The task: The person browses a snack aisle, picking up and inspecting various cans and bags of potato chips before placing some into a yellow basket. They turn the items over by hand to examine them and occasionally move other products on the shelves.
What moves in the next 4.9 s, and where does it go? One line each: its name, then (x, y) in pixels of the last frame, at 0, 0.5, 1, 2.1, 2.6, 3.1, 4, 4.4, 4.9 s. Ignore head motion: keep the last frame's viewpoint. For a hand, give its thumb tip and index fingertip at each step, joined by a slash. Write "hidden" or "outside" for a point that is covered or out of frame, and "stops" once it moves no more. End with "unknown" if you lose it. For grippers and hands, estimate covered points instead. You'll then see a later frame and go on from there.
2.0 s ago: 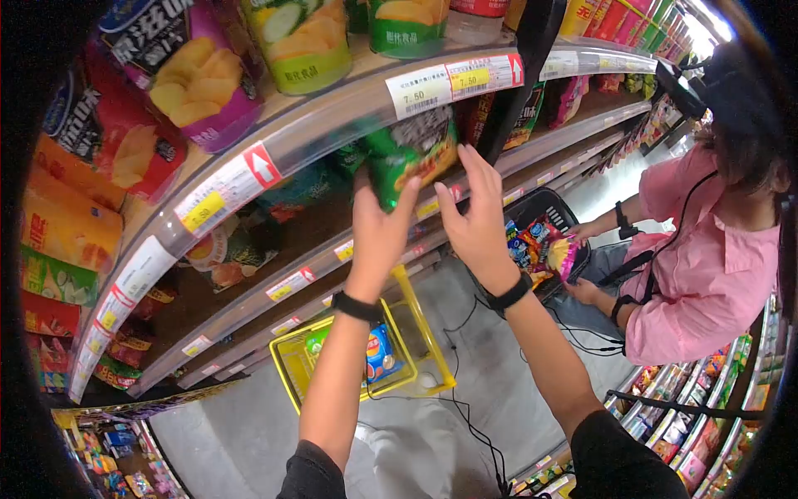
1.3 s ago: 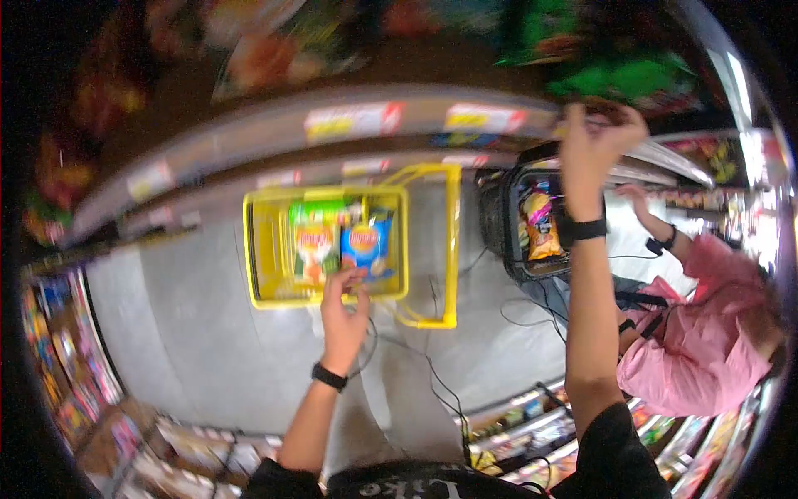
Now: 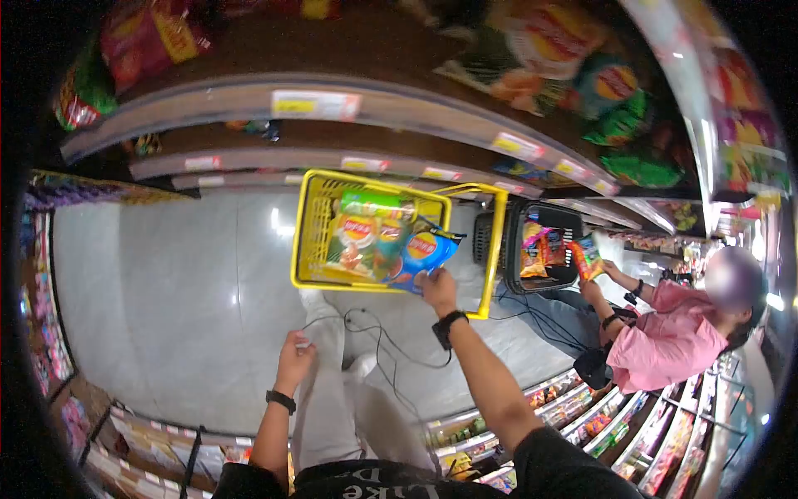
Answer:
blue Lay's chip bag: (421, 254) (452, 355) (457, 240) (525, 168) (525, 168) (525, 168) hidden hidden hidden
pale green and white Lay's chip bag: (354, 243) (354, 243) (354, 243) (359, 235) (379, 248) (546, 363) (430, 284) (408, 112) hidden
left hand: (313, 347)/(304, 333) (440, 370)/(430, 353) (448, 266)/(438, 246) (377, 265)/(340, 242) (384, 281)/(366, 270) (535, 423)/(511, 382) (396, 378)/(359, 280) (381, 133)/(356, 83) (314, 83)/(321, 78)
right hand: (420, 273)/(430, 282) (454, 384)/(459, 386) (463, 286)/(470, 275) (447, 345)/(445, 336) (490, 375)/(489, 369) (549, 407)/(546, 374) (485, 381)/(476, 296) (442, 145)/(449, 110) (509, 102)/(513, 93)

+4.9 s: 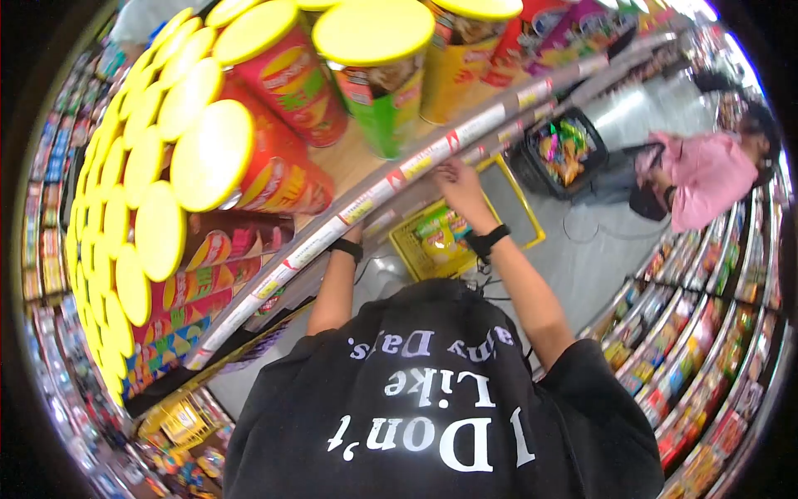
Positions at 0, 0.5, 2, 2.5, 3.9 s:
green Lay's chip can with yellow lid: (433, 225) (433, 225) (487, 275) (477, 310) (396, 166)
left hand: (357, 203)/(354, 194) (370, 197)/(351, 190) (424, 331)/(408, 314) (457, 370)/(464, 320) (397, 242)/(332, 189)
right hand: (438, 177)/(437, 166) (515, 214)/(512, 215) (499, 279)/(511, 264) (488, 349)/(501, 275) (370, 210)/(376, 154)

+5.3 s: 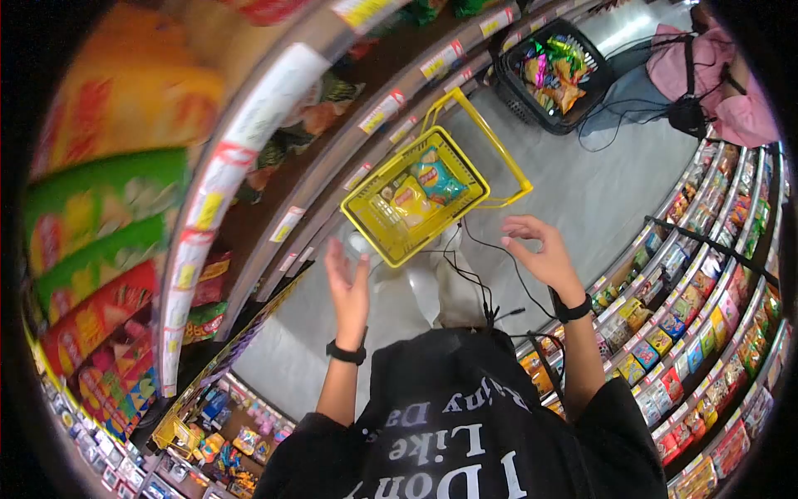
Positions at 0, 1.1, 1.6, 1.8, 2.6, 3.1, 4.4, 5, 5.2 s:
yellow Lay's chip bag: (405, 203) (406, 198) (366, 231) (345, 211) (342, 155) (352, 150) stops
teal Lay's chip bag: (438, 177) (438, 177) (438, 177) (438, 177) (430, 176) (425, 177) (366, 405) (408, 383) (463, 326)
left hand: (363, 258)/(333, 239) (410, 213)/(409, 214) (370, 251)/(367, 256) (350, 233)/(348, 237) (338, 170)/(328, 167) (352, 175)/(330, 174) (368, 424)/(354, 404) (407, 413)/(389, 379) (463, 367)/(441, 324)
right hand: (504, 242)/(504, 225) (502, 289)/(505, 292) (436, 293)/(436, 280) (399, 258)/(397, 242) (441, 184)/(444, 175) (437, 189)/(442, 185) (409, 439)/(403, 412) (447, 409)/(440, 376) (512, 353)/(503, 314)

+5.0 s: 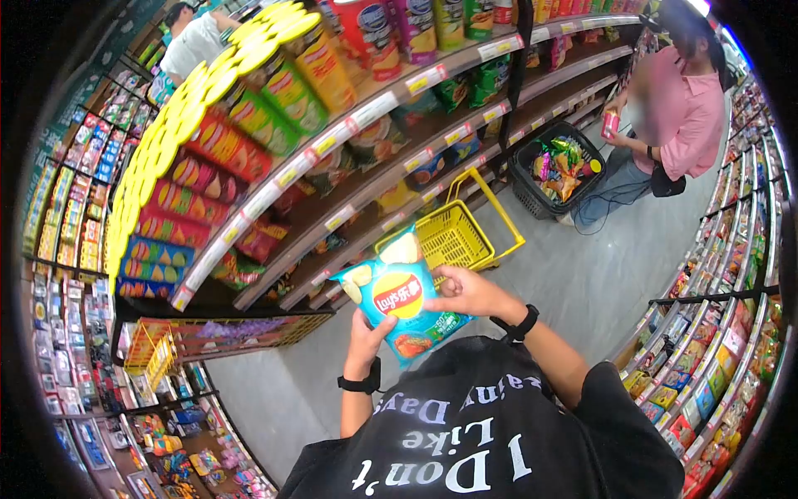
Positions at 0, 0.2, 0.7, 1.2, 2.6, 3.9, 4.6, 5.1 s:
teal Lay's chip bag: (401, 297) (446, 243) (459, 199) (433, 124) (431, 114) stops
purple Copico chip can: (418, 27) (418, 27) (418, 27) (418, 27) (418, 27) (418, 27) (431, 28) (454, 116)
left hand: (394, 316)/(388, 295) (443, 262)/(433, 244) (459, 210)/(442, 204) (429, 126)/(420, 126) (522, 197)/(492, 186) (376, 335)/(374, 330) (412, 264)/(409, 264) (424, 161)/(394, 139)
right hand: (427, 304)/(427, 284) (477, 250)/(472, 235) (487, 196)/(488, 197) (450, 119)/(453, 114) (543, 166)/(536, 163) (453, 85)/(445, 51) (426, 16)/outside (429, 93)/(462, 47)

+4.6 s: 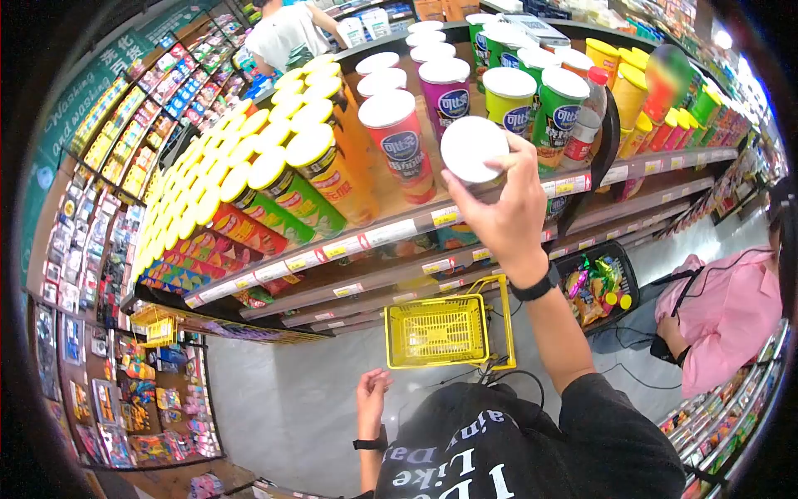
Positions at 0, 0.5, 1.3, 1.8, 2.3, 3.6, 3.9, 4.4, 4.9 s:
purple Copico chip can: (476, 162) (443, 296) (398, 346) (471, 334) (491, 320) (485, 148) (472, 134) stops
left hand: (381, 374)/(381, 370) (409, 319)/(395, 279) (365, 336)/(407, 348) (450, 336)/(479, 334) (473, 315)/(495, 313) (471, 247)/(451, 180) (472, 229)/(453, 172) (472, 221)/(457, 173) (430, 254)/(431, 223)
right hand: (453, 179)/(494, 159) (406, 303)/(443, 293) (421, 311)/(427, 294) (508, 277)/(505, 267) (499, 294)/(497, 255) (455, 176)/(484, 135) (450, 166)/(483, 130) (448, 171)/(483, 140) (408, 170)/(410, 124)

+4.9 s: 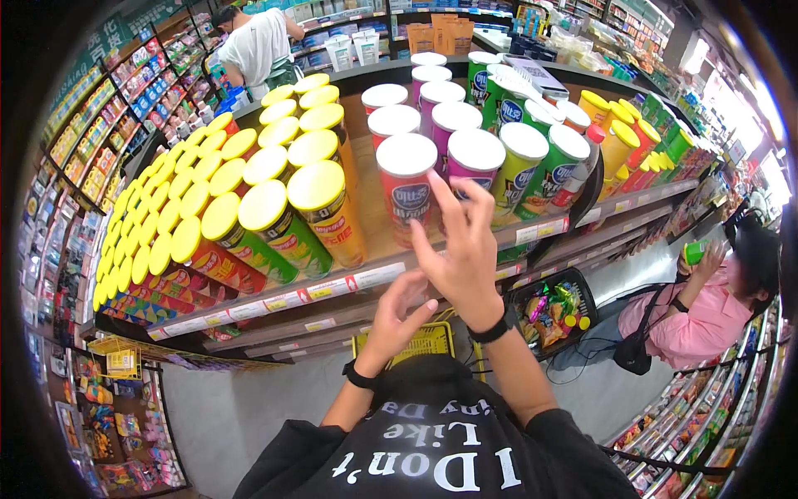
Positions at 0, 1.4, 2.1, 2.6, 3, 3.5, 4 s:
red Copico chip can: (410, 190) (401, 348) (416, 376) (418, 380) (416, 322) (397, 224) (405, 190)
left hand: (434, 304)/(433, 272) (390, 375)/(413, 350) (379, 398)/(434, 390) (390, 407)/(440, 389) (439, 360)/(413, 315) (436, 259)/(398, 229) (427, 226)/(392, 198)
right hand: (424, 224)/(439, 179) (407, 336)/(411, 279) (457, 305)/(439, 286) (460, 298)/(439, 295) (422, 335)/(432, 286) (452, 329)/(482, 274) (487, 314)/(493, 286)

